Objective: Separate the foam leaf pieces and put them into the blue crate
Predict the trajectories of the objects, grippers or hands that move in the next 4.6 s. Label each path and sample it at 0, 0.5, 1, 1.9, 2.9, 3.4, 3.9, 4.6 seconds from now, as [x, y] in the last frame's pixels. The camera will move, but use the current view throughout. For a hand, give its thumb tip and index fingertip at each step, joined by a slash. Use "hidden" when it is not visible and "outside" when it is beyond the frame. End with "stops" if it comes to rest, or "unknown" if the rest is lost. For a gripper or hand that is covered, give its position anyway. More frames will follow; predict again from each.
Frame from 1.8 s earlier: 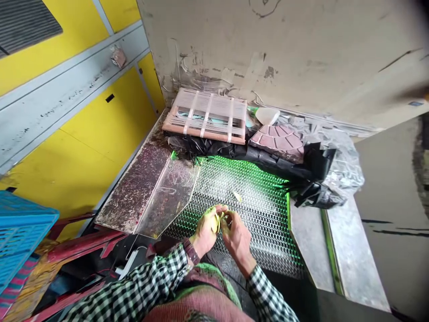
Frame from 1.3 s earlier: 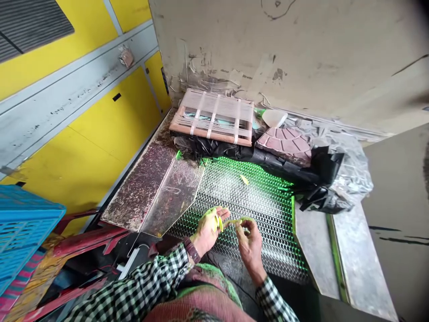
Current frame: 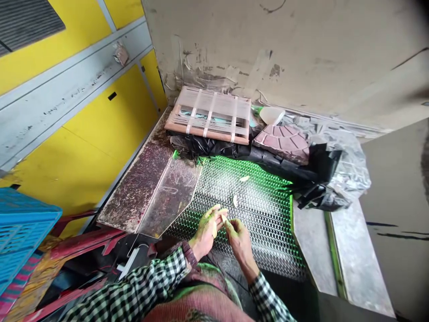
bunch of yellow foam leaves: [214, 228] [217, 224] [210, 217] hidden hidden hidden hidden hidden
yellow foam leaf: [224, 218] [234, 202] [234, 202] hidden hidden hidden hidden hidden
yellow foam leaf: hidden hidden [220, 219] [239, 190] hidden hidden hidden hidden
left hand: [219, 209]/[220, 205] [218, 207]/[222, 205] [220, 214]/[219, 220] [208, 214]/[210, 206] outside outside/[5, 231] [14, 229]/[22, 215] outside/[2, 243]
right hand: [226, 220]/[225, 228] [217, 227]/[216, 229] [232, 223]/[232, 224] [259, 219]/[257, 220] unknown

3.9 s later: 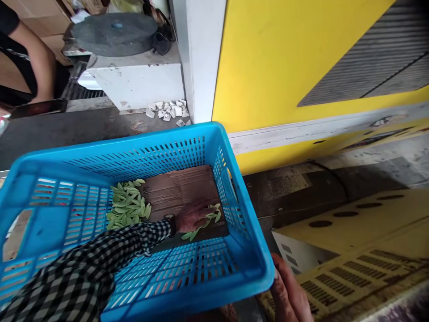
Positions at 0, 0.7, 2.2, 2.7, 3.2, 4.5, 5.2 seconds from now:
bunch of yellow foam leaves: [204, 220] [198, 220] [210, 226] [204, 218] [205, 201] hidden hidden
left hand: [211, 219]/[219, 208] [192, 238]/[198, 220] [207, 238]/[221, 234] [208, 236]/[212, 236] [213, 200]/[211, 205] [319, 245]/[324, 269] unknown

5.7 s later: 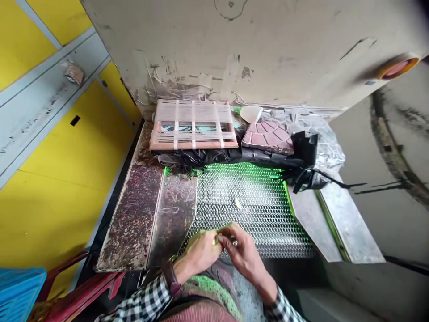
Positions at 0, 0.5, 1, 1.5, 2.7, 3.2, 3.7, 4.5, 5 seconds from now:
bunch of yellow foam leaves: [214, 238] [206, 232] [226, 238] [231, 237] [221, 234] [227, 240] [225, 240] [228, 240] [220, 231]
yellow foam leaf: hidden [223, 220] [225, 198] [225, 198] hidden hidden hidden hidden hidden
yellow foam leaf: hidden hidden [246, 226] [245, 204] hidden hidden hidden hidden hidden
yellow foam leaf: hidden hidden hidden hidden [238, 232] [239, 208] [239, 208] hidden hidden
yellow foam leaf: hidden hidden hidden hidden hidden hidden [237, 226] [237, 192] [237, 192]
yellow foam leaf: hidden hidden hidden hidden hidden hidden hidden [242, 226] [239, 203]
left hand: [221, 239]/[219, 247] [213, 232]/[211, 239] [233, 237]/[231, 241] [237, 230]/[234, 237] [226, 226]/[226, 232] [232, 229]/[231, 231] [228, 228]/[228, 231] [228, 228]/[230, 231] [224, 221]/[225, 221]
right hand: [223, 233]/[221, 234] [227, 221]/[227, 222] [247, 223]/[246, 226] [240, 231]/[241, 236] [240, 224]/[239, 227] [236, 228]/[239, 234] [241, 220]/[240, 225] [243, 220]/[243, 221] [240, 227]/[240, 231]

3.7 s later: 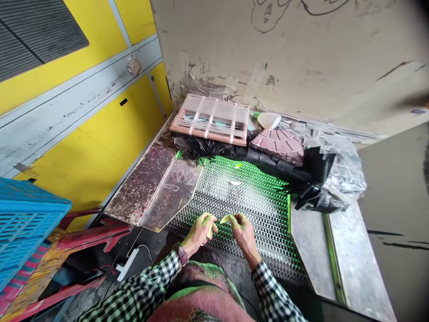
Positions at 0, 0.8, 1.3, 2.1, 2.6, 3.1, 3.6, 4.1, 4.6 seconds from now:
bunch of yellow foam leaves: [210, 226] [213, 227] [208, 217] [210, 226] [196, 227] [204, 215] [211, 222] [215, 218] [220, 220]
yellow foam leaf: [225, 219] [235, 189] [235, 189] hidden hidden hidden hidden hidden hidden
yellow foam leaf: hidden [229, 220] [234, 198] [234, 198] hidden hidden hidden hidden hidden
yellow foam leaf: hidden hidden [224, 221] [231, 212] [231, 212] [231, 212] hidden hidden hidden
yellow foam leaf: hidden hidden hidden [230, 195] [242, 187] [245, 170] hidden hidden hidden
yellow foam leaf: hidden hidden hidden hidden hidden [206, 224] [231, 220] [242, 223] [248, 210]
left hand: [216, 216]/[216, 220] [217, 217]/[217, 222] [214, 208]/[216, 212] [216, 219]/[217, 223] [201, 216]/[204, 218] [204, 202]/[206, 200] [218, 211]/[219, 214] [223, 218]/[221, 224] [228, 216]/[228, 221]
right hand: [230, 214]/[230, 221] [233, 215]/[233, 218] [228, 222]/[228, 227] [236, 199]/[234, 199] [244, 192]/[243, 188] [208, 223]/[212, 226] [235, 224]/[235, 228] [245, 228]/[246, 232] [235, 226]/[233, 224]

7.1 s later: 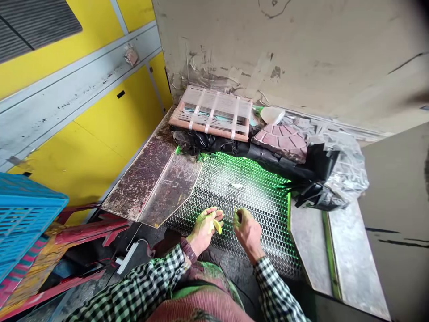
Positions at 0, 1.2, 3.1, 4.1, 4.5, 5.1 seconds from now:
bunch of yellow foam leaves: [217, 224] [216, 211] hidden hidden hidden hidden
yellow foam leaf: hidden hidden hidden [220, 214] [224, 201] [224, 201]
yellow foam leaf: hidden hidden hidden [242, 213] [247, 198] [247, 198]
right hand: [236, 212]/[236, 218] [246, 215]/[246, 216] [222, 222]/[221, 224] [246, 216]/[245, 220] [220, 224]/[216, 224] [225, 221]/[224, 225]

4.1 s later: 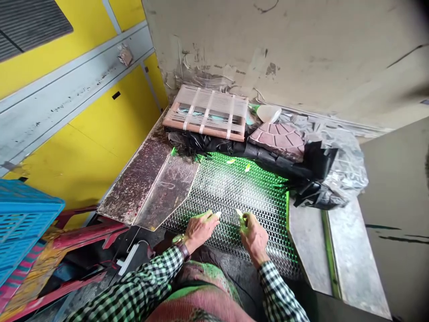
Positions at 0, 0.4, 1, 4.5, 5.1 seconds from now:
yellow foam leaf: [217, 216] [220, 202] [220, 202] hidden hidden
yellow foam leaf: [239, 214] [243, 198] [243, 198] hidden hidden
left hand: [219, 220]/[219, 218] [214, 206]/[222, 212] [217, 208]/[222, 218] [32, 212]/[38, 214] outside
right hand: [243, 217]/[243, 220] [216, 226]/[213, 226] [221, 222]/[221, 226] unknown

